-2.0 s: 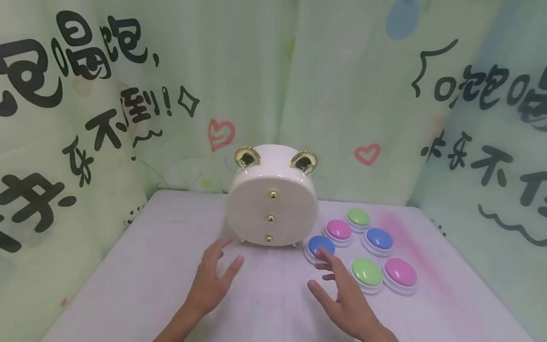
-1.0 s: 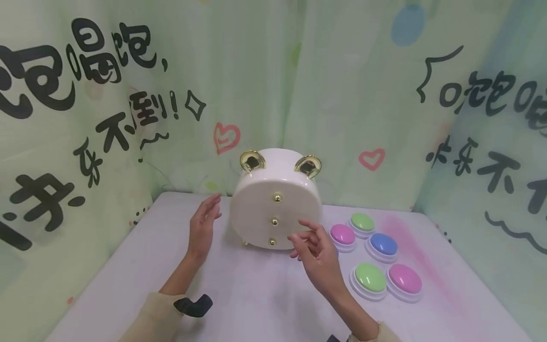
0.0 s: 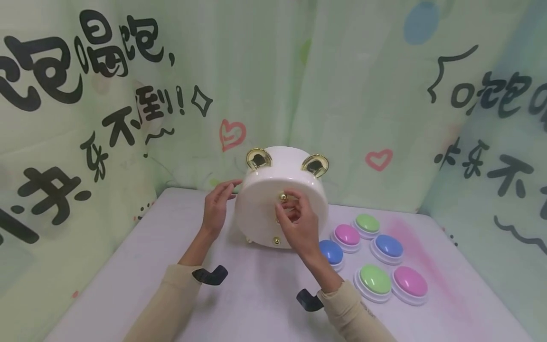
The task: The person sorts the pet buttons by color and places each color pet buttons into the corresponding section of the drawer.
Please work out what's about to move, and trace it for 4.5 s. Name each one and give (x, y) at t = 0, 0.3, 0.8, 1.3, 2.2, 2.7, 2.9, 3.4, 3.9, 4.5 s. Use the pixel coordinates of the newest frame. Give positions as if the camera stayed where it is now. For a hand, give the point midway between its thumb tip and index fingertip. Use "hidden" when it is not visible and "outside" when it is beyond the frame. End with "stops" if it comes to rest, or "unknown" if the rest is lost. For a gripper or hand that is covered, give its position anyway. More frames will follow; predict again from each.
cream drawer with gold knob: (282, 195) (282, 195) (282, 195) (282, 202) (281, 219) stops
right hand: (286, 198) (287, 197) (288, 198) (288, 208) (286, 229) (287, 235) (287, 235) (319, 220) (366, 210) (382, 226)

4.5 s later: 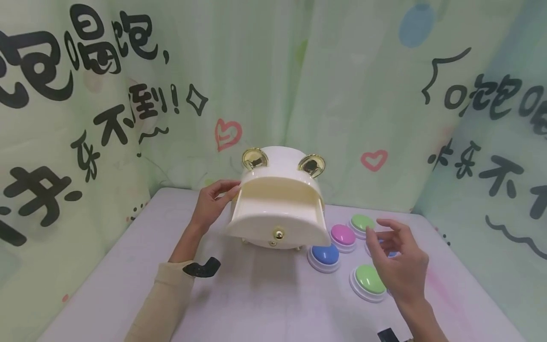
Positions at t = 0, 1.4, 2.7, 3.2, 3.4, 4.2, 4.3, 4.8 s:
green pet button with white base: (369, 281) (369, 281) (367, 280) (368, 278) (368, 276) (364, 265) (364, 264) (363, 256)
right hand: (379, 226) (370, 260) (368, 269) (369, 267) (370, 264) (367, 258) (366, 256) (368, 249)

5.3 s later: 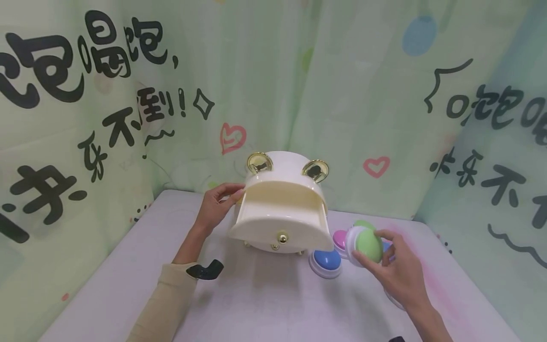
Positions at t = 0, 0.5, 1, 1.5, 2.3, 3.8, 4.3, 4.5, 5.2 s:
green pet button with white base: (365, 246) (363, 229) (354, 211) (332, 206) (311, 203) (303, 217) stops
right hand: (371, 244) (370, 228) (361, 209) (339, 206) (317, 203) (331, 197) (355, 189) (359, 192) (357, 208)

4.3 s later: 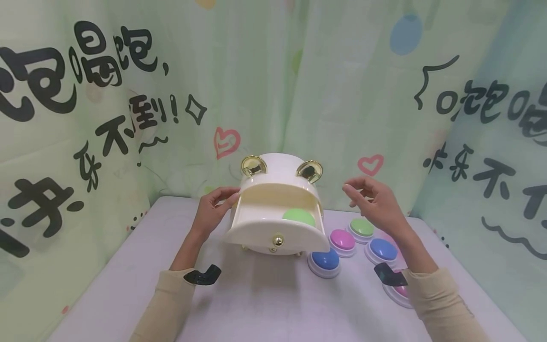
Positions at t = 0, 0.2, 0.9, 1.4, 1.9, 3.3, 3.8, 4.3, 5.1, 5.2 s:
right hand: (349, 188) (353, 191) (352, 207) (351, 211) (352, 215) (357, 220) (360, 222) (365, 221) stops

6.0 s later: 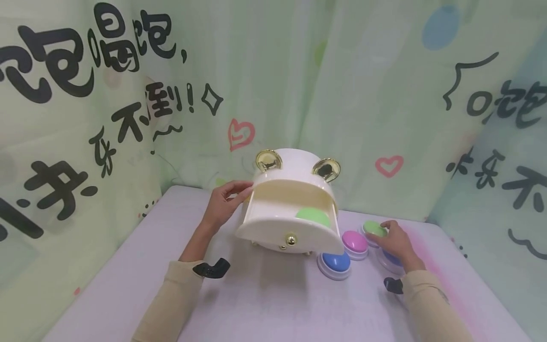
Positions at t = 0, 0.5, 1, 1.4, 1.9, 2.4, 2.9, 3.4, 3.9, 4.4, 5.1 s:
green pet button with white base: (374, 232) (375, 232) (375, 232) (374, 232) (375, 230) (375, 228) (374, 226) (375, 224) (374, 222) (374, 220) (372, 214)
right hand: (381, 229) (383, 230) (382, 230) (381, 230) (382, 228) (382, 225) (382, 224) (384, 224) (384, 222) (385, 221) (383, 217)

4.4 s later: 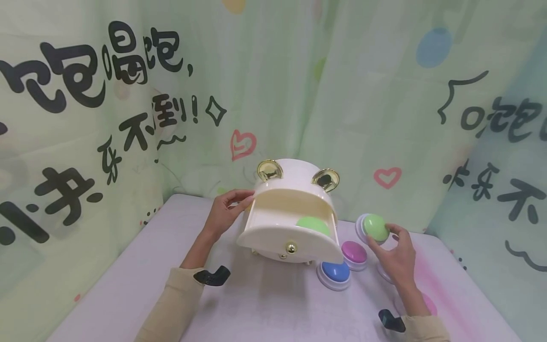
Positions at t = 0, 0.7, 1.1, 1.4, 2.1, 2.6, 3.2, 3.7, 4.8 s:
green pet button with white base: (373, 229) (370, 223) (368, 218) (367, 216) (362, 212) (350, 212) (336, 214) (326, 214) (295, 207)
right hand: (383, 230) (382, 226) (380, 222) (379, 220) (375, 218) (364, 219) (351, 219) (340, 216) (325, 209)

